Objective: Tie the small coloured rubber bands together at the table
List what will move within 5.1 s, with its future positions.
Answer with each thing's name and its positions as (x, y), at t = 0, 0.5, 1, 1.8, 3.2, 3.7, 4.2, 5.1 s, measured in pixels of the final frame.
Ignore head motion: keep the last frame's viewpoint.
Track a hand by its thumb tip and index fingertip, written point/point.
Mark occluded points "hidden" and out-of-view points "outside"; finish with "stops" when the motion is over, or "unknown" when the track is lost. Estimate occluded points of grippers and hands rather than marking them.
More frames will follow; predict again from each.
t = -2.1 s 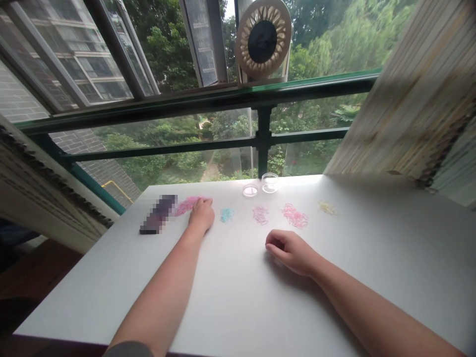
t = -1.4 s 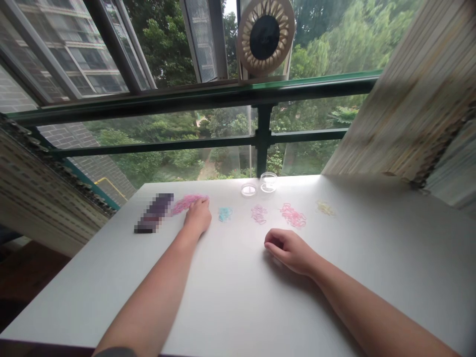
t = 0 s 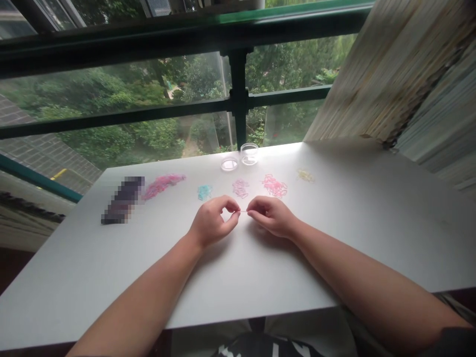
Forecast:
small pink rubber band: (243, 211) (245, 213) (245, 213) (245, 215) (278, 188) (280, 187) (279, 188) hidden
right hand: (250, 214)/(250, 215) (251, 214)/(250, 215) (251, 214)/(251, 216) (252, 215)/(252, 217) (283, 188)/(279, 190) (285, 188)/(280, 190) (286, 189)/(280, 189) (289, 188)/(281, 187)

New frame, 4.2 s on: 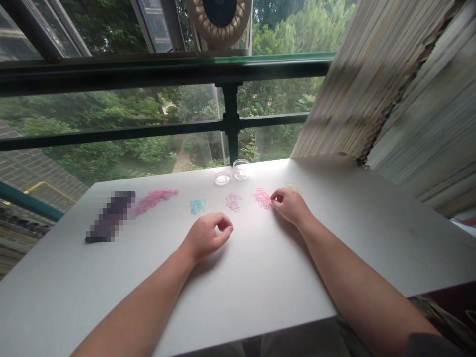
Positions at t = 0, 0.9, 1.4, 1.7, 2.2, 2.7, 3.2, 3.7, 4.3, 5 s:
left hand: (229, 228)/(230, 231) (229, 229)/(230, 232) (234, 241)/(232, 243) (234, 242)/(230, 244) (234, 243)/(231, 244) (203, 215)/(201, 216) (149, 213)/(151, 207) (153, 208)/(154, 208) (151, 210)/(153, 206) (148, 205)/(149, 205)
right hand: (276, 202)/(271, 202) (279, 201)/(271, 200) (250, 232)/(248, 234) stops

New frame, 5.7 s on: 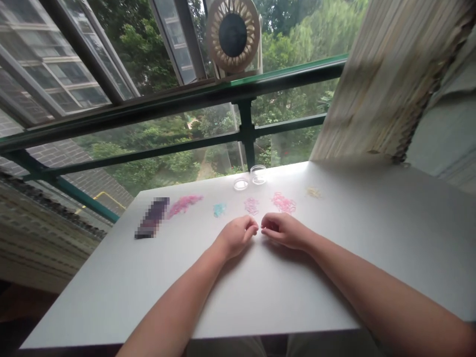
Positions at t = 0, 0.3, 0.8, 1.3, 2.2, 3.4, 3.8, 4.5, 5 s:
small yellow rubber band: (258, 231) (259, 229) (260, 230) (260, 231) (260, 231) (320, 191) (320, 190) hidden hidden
left hand: (255, 227)/(255, 231) (257, 228)/(258, 233) (258, 232)/(257, 236) (257, 232)/(258, 236) (257, 232)/(256, 235) (255, 233)/(252, 237) (255, 234)/(252, 237) (254, 234)/(252, 237) (243, 228)/(243, 230)
right hand: (265, 233)/(265, 233) (265, 232)/(262, 228) (266, 231)/(264, 233) (266, 232)/(266, 234) (266, 232)/(266, 233) (324, 192)/(320, 192) (327, 191)/(320, 188) (329, 188)/(318, 180) (284, 209)/(279, 208)

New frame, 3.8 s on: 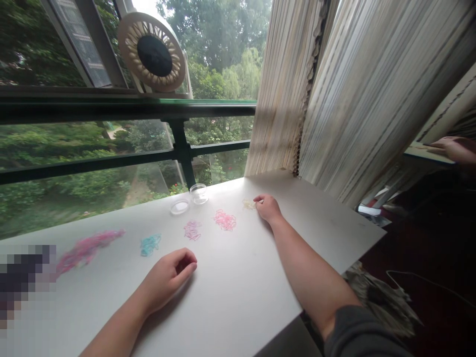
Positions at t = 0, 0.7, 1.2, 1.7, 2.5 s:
left hand: (196, 265)/(193, 270) (195, 266)/(193, 271) (181, 263)/(182, 264) (81, 281)/(75, 275) (75, 269)/(76, 271)
right hand: (258, 204)/(254, 202) (259, 201)/(251, 195) (225, 228)/(220, 229) (209, 268)/(215, 273) (208, 263)/(213, 268)

